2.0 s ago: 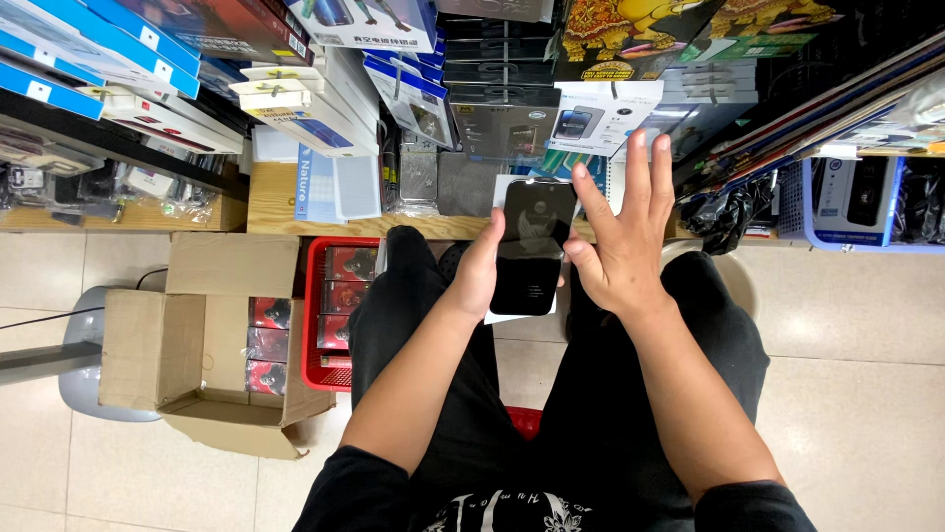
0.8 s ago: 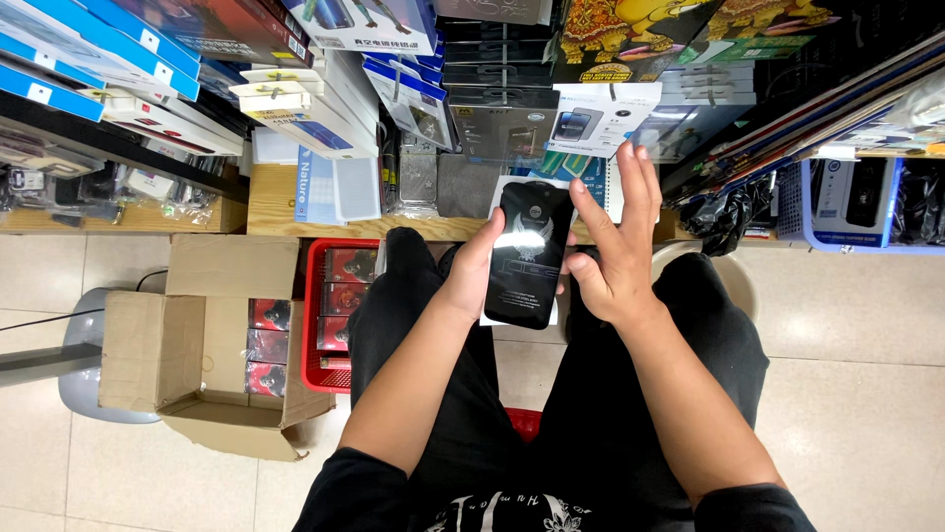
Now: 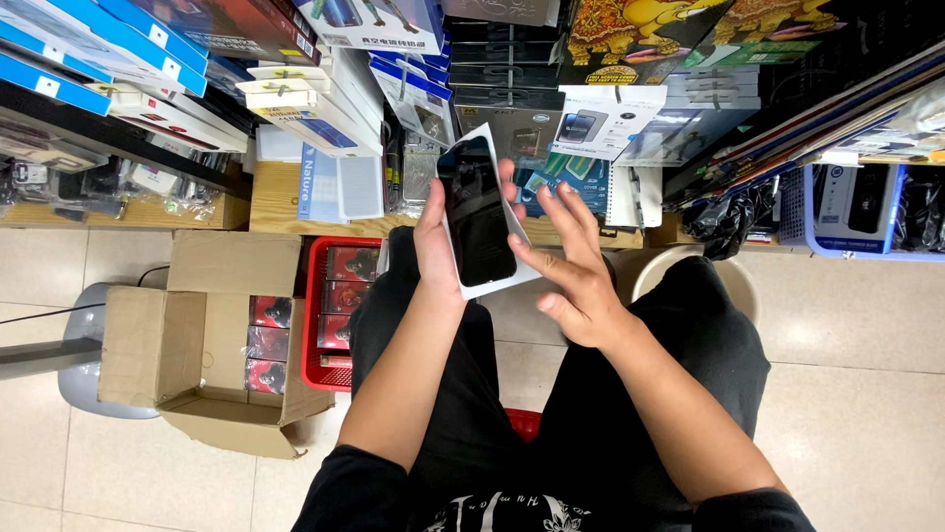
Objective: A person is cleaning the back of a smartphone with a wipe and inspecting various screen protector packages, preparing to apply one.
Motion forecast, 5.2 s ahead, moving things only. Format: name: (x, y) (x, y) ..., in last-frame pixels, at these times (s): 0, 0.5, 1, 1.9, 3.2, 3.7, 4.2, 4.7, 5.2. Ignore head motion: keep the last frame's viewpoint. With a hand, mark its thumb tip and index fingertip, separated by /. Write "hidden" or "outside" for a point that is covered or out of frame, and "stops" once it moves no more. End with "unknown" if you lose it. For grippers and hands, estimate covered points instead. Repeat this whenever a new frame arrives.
black glass screen protector: (477, 211) (464, 208) (479, 215) (486, 220) (558, 243) (558, 239) (591, 251) (619, 244) (595, 252)
white paper sleeve: (498, 229) (491, 237) (471, 214) (443, 181) (543, 235) (538, 237) (544, 225) (506, 209) (516, 214)
left hand: (435, 174)/(500, 160) (417, 177)/(475, 159) (432, 180)/(497, 167) (434, 175)/(499, 167) (576, 267)/(549, 173) (578, 278)/(539, 178) (569, 269)/(534, 175) (529, 217)/(493, 162) (542, 237)/(507, 166)
right hand: (541, 307)/(508, 242) (524, 310)/(504, 254) (494, 328)/(476, 285) (507, 339)/(485, 294) (610, 260)/(565, 207) (591, 261)/(565, 190) (619, 244)/(576, 190) (689, 197)/(604, 160) (658, 215)/(574, 184)

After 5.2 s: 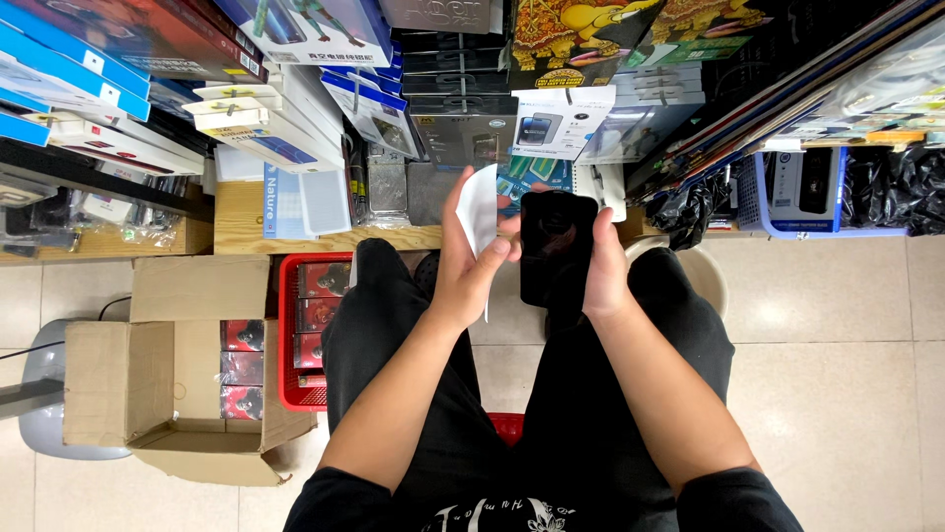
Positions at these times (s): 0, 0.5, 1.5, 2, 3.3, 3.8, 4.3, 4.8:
black glass screen protector: (557, 250) (538, 253) (544, 246) (537, 254) (543, 244) stops
white paper sleeve: (477, 219) (477, 217) (496, 240) (456, 224) (460, 218) (460, 216) (460, 214) (456, 210)
left hand: (503, 239)/(464, 171) (521, 244)/(461, 174) (549, 259)/(467, 180) (508, 229)/(430, 175) (507, 229)/(446, 170) (504, 227)/(445, 171) (504, 226)/(445, 169) (483, 212)/(447, 167)
right hand: (613, 210)/(532, 185) (569, 234)/(502, 204) (597, 197)/(520, 201) (581, 208)/(508, 206) (586, 198)/(520, 191) (583, 193)/(518, 188) (582, 190)/(524, 182) (581, 175)/(514, 185)

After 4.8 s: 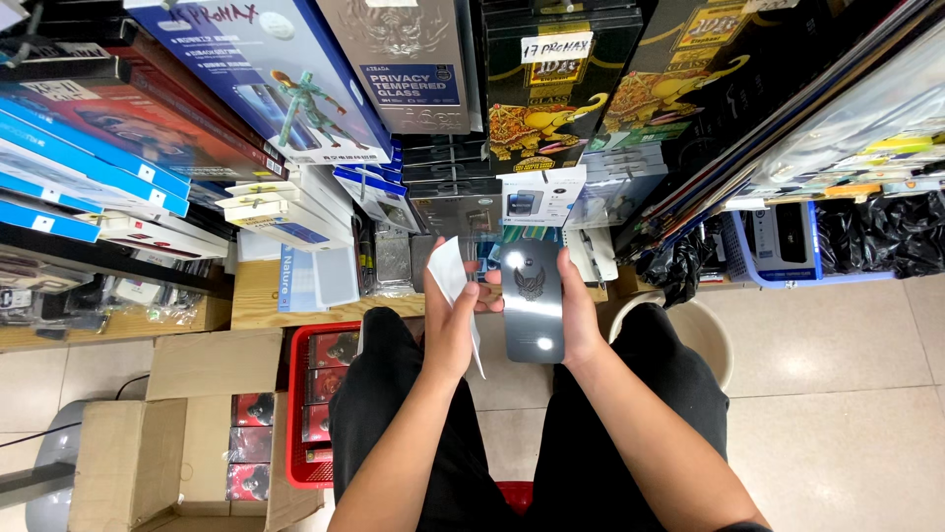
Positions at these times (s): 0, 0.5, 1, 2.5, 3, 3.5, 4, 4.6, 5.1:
black glass screen protector: (532, 301) (558, 284) (585, 266) hidden hidden hidden hidden hidden hidden
white paper sleeve: (450, 281) (478, 291) (492, 292) (495, 310) (467, 288) (537, 322) (529, 344) (521, 338) (454, 373)
stack of white sleeves: (335, 276) (335, 276) (335, 276) (335, 276) (335, 276) (329, 277) (331, 269) (318, 306) (390, 407)
left hand: (474, 282)/(442, 244) (470, 275)/(477, 287) (488, 290)/(498, 283) (503, 295)/(501, 294) (418, 274)/(404, 257) (344, 295)/(299, 285) (352, 282)/(315, 266) (350, 331)/(305, 312) (437, 454)/(366, 395)
right hand: (557, 245)/(501, 256) (531, 280)/(560, 225) (643, 258)/(639, 216) (491, 306)/(504, 268) (479, 311)/(476, 309) (544, 347)/(545, 344) (543, 367)/(546, 379) (534, 357)/(537, 371) (471, 402)/(461, 385)

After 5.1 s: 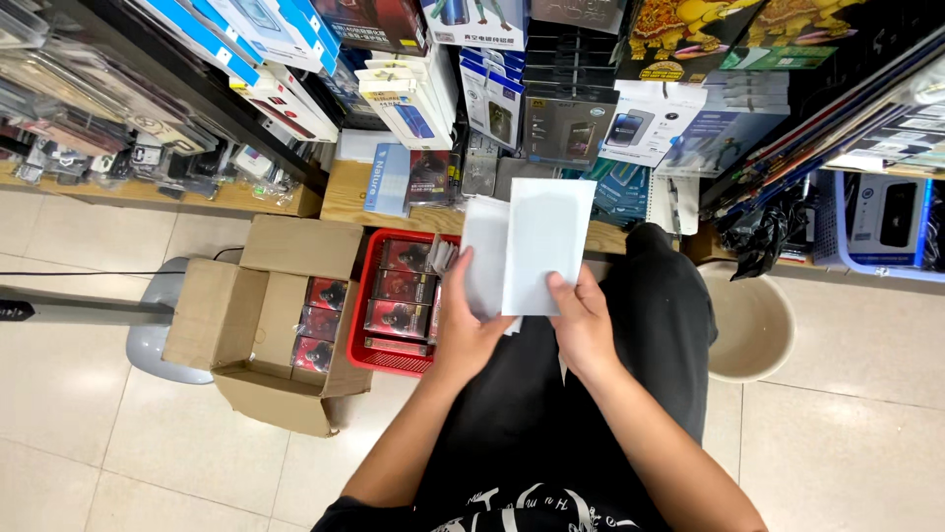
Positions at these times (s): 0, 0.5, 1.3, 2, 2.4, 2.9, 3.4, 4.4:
white paper sleeve: (545, 247) (546, 319) (566, 359) (565, 330) (599, 317) (587, 327) (547, 339) hidden
stack of white sleeves: (486, 260) (536, 315) (558, 366) (523, 323) (537, 333) (528, 324) (547, 340) (482, 340)
left hand: (519, 308)/(465, 248) (544, 345)/(491, 284) (568, 351)/(588, 337) (557, 326)/(556, 305) (558, 327)/(556, 308) (558, 330)/(548, 309) (559, 326)/(551, 310) (515, 362)/(454, 311)
right hand: (556, 273)/(547, 261) (544, 334)/(552, 307) (570, 363)/(574, 355) (575, 336)/(578, 341) (613, 327)/(609, 332) (591, 331)/(590, 325) (559, 349)/(561, 333) (470, 348)/(475, 336)

